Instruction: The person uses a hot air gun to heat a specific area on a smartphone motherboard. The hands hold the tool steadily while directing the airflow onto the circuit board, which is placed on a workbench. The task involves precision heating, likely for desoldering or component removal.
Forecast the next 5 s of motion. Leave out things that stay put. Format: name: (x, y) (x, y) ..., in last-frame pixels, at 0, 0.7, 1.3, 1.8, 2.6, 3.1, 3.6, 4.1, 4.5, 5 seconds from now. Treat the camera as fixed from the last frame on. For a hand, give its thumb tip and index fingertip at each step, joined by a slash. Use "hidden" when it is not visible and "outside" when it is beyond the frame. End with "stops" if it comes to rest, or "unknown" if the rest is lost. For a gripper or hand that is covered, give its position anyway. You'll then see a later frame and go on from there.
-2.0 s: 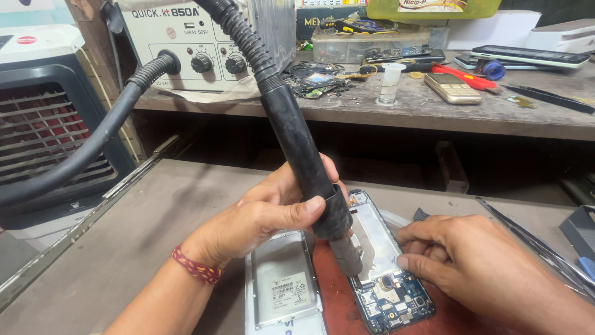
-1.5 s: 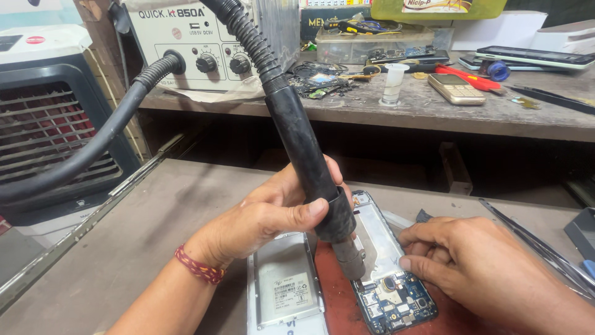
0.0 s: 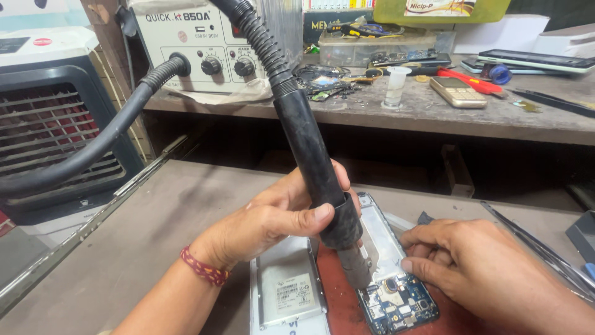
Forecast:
black hot air gun handpiece: (315, 166) (315, 165) (317, 166) (316, 165) (314, 162) (320, 169) (328, 177) stops
left hand: (330, 211)/(346, 191) (333, 208)/(348, 191) (335, 212)/(350, 196) (336, 209)/(350, 194) (333, 208)/(348, 189) (337, 218)/(354, 200) (353, 233)/(364, 204) (355, 233)/(366, 205) (346, 233)/(366, 205) (356, 239)/(367, 208)

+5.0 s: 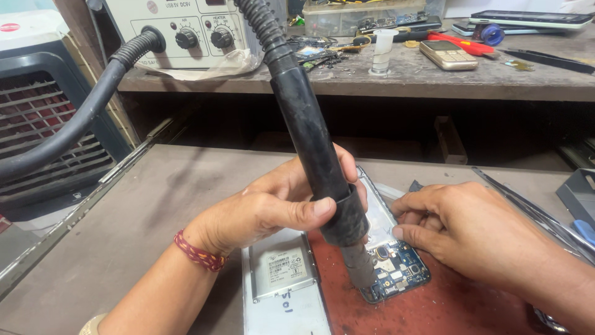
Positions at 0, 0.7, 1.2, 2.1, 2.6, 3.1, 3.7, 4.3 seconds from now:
black hot air gun handpiece: (313, 149) (310, 147) (311, 146) (303, 140) (314, 147) stops
left hand: (339, 208)/(352, 178) (338, 207)/(351, 175) (336, 205)/(350, 175) (325, 191)/(344, 165) (339, 202)/(355, 172) (346, 208)/(356, 176) (345, 201)/(353, 173) (335, 197)/(354, 172)

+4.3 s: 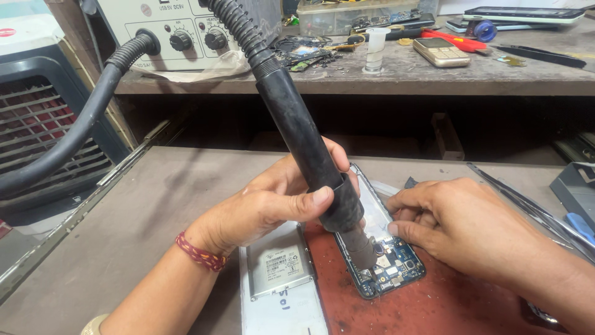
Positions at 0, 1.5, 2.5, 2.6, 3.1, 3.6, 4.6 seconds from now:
black hot air gun handpiece: (304, 144) (307, 145) (310, 147) (312, 148) (312, 146) (310, 144) (309, 124)
left hand: (328, 195)/(348, 169) (337, 201)/(350, 171) (345, 201)/(352, 171) (346, 204)/(355, 172) (339, 201)/(354, 173) (337, 196)/(352, 170) (344, 194)/(345, 135)
right hand: (389, 228)/(391, 210) (395, 228)/(393, 210) (398, 230)/(395, 212) (391, 229)/(391, 211) (395, 228)/(392, 209) (393, 228)/(391, 210) (340, 209)/(334, 144)

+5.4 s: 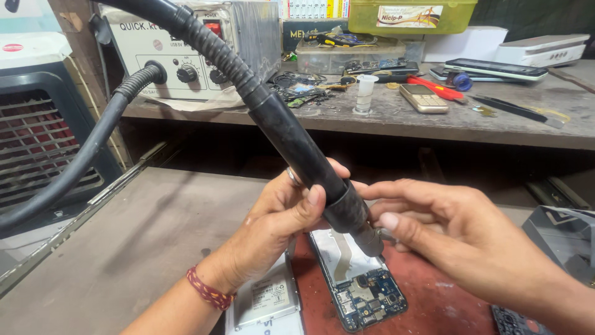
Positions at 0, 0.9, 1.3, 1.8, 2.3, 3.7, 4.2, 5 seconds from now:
black hot air gun handpiece: (307, 158) (307, 165) (306, 165) (306, 166) (305, 164) (308, 169) stops
left hand: (321, 189)/(342, 174) (321, 194)/(342, 186) (321, 192)/(342, 186) (321, 191)/(341, 186) (322, 190)/(340, 183) (326, 194)/(346, 186) stops
right hand: (386, 223)/(363, 199) (395, 277)/(385, 262) (396, 279)/(385, 265) (396, 278)/(385, 267) (394, 276)/(384, 262) (393, 274)/(387, 267) (389, 273)/(384, 262) (387, 271)/(377, 254)

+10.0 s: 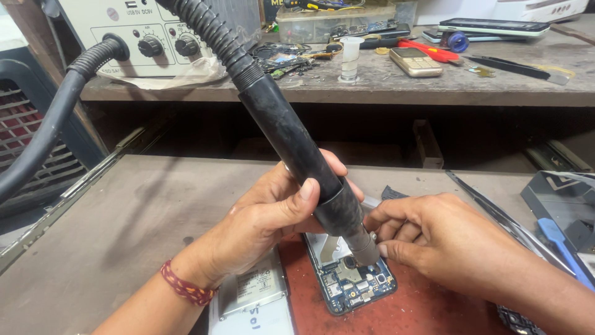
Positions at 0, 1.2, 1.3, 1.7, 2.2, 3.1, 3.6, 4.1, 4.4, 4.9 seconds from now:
black hot air gun handpiece: (296, 149) (297, 152) (295, 152) (296, 156) (297, 156) (296, 154) (298, 156) (303, 158) (299, 156) (287, 149)
left hand: (313, 178)/(342, 170) (316, 184)/(346, 177) (316, 186)/(345, 179) (317, 190)/(346, 183) (317, 191)/(346, 183) (316, 190)/(346, 182) (320, 190)/(349, 182) (323, 191)/(352, 184) (321, 189)/(350, 183) (306, 179)/(336, 175)
right hand: (381, 248)/(370, 233) (380, 246)/(364, 235) (378, 248)/(369, 235) (376, 246)/(368, 234) (373, 245)/(365, 230) (374, 246)/(368, 232) (376, 245)/(368, 231) (389, 248)/(381, 237) (381, 245)/(372, 233) (373, 243)/(360, 225)

